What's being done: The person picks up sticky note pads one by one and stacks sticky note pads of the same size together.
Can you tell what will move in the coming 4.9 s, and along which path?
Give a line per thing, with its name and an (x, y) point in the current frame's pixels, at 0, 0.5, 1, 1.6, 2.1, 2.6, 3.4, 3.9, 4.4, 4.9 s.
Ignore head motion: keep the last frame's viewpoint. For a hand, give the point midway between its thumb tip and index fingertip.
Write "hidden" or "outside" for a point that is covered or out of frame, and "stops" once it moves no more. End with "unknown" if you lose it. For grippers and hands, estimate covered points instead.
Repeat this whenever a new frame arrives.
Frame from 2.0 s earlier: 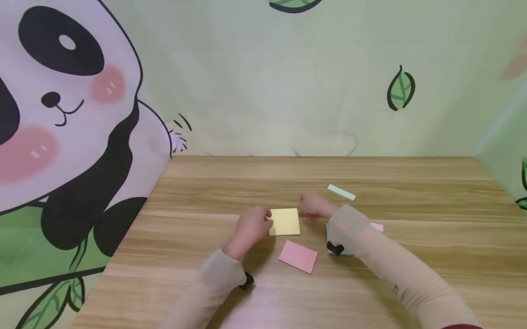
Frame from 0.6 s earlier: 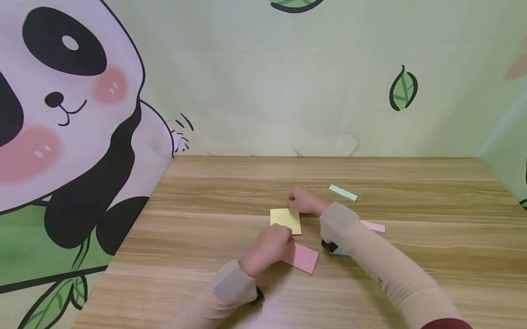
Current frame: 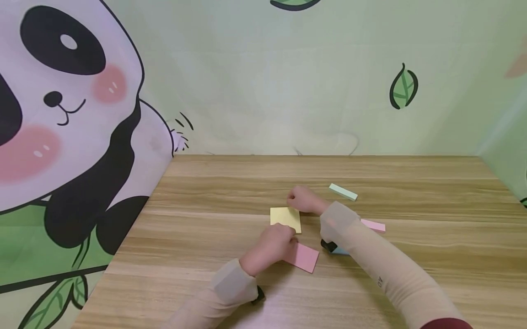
left hand: (286, 237) (289, 235) (287, 228) (260, 213) (263, 215) (262, 214) (278, 250) (281, 251) (287, 255) (287, 251)
right hand: (285, 200) (285, 200) (288, 199) (298, 205) (294, 209) (298, 205) (304, 226) (303, 237) (304, 244) (304, 246)

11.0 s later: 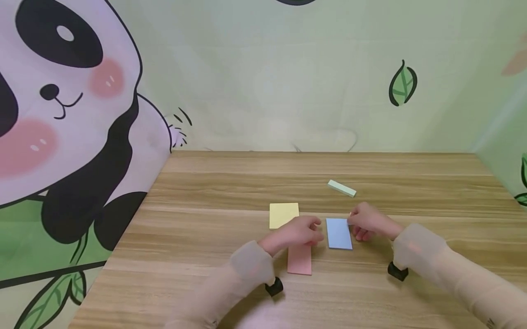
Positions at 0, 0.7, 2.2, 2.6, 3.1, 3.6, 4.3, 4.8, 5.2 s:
left hand: (315, 225) (320, 224) (316, 221) (307, 224) (290, 231) (281, 238) (271, 242) stops
right hand: (338, 219) (336, 220) (338, 221) (326, 227) (309, 237) (297, 237) (286, 233) (286, 235) (287, 239)

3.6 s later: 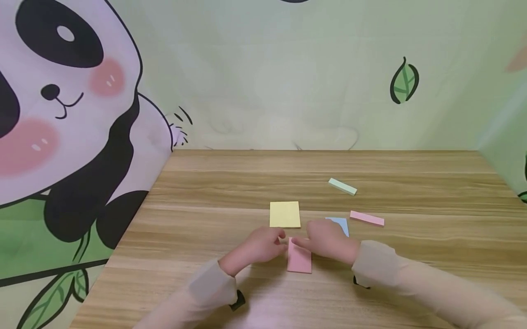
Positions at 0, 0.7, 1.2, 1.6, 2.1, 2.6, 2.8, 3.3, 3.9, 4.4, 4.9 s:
left hand: (281, 236) (271, 240) (271, 241) stops
right hand: (297, 236) (286, 232) (287, 234) (287, 237) (287, 238) (289, 239) (292, 247) (290, 252) (286, 257) (295, 253) (294, 254)

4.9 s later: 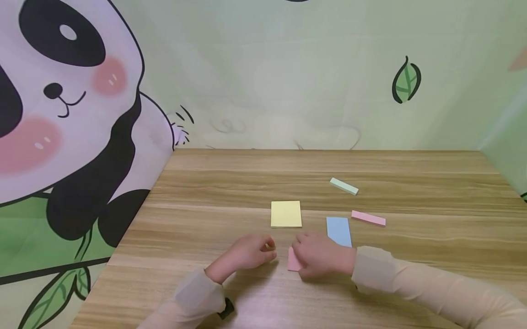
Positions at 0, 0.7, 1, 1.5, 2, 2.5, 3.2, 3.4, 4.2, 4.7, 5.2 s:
pink rectangular sticky note pad: (305, 259) (303, 256) (303, 256) (304, 256) (310, 250) (326, 234) (338, 231) stops
left hand: (272, 244) (272, 244) (272, 245) (271, 245) (271, 244) (272, 244) (271, 245) (271, 244) (273, 239) (287, 234) (305, 233)
right hand: (295, 254) (292, 251) (291, 252) (293, 252) (299, 243) (315, 226) (325, 221) (326, 220) (324, 219) (338, 216) (341, 221)

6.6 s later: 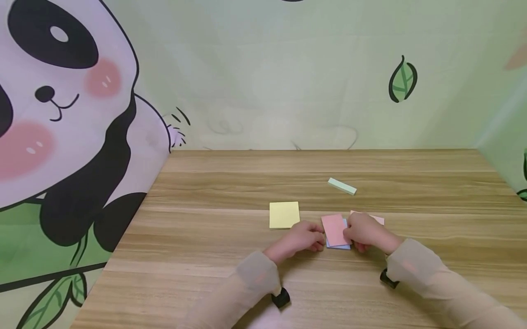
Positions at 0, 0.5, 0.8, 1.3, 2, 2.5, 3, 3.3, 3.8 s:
left hand: (318, 231) (315, 226) (311, 215) (316, 215) (318, 216) (320, 222) (321, 226) stops
right hand: (341, 231) (340, 224) (341, 218) (337, 218) (337, 219) (338, 222) stops

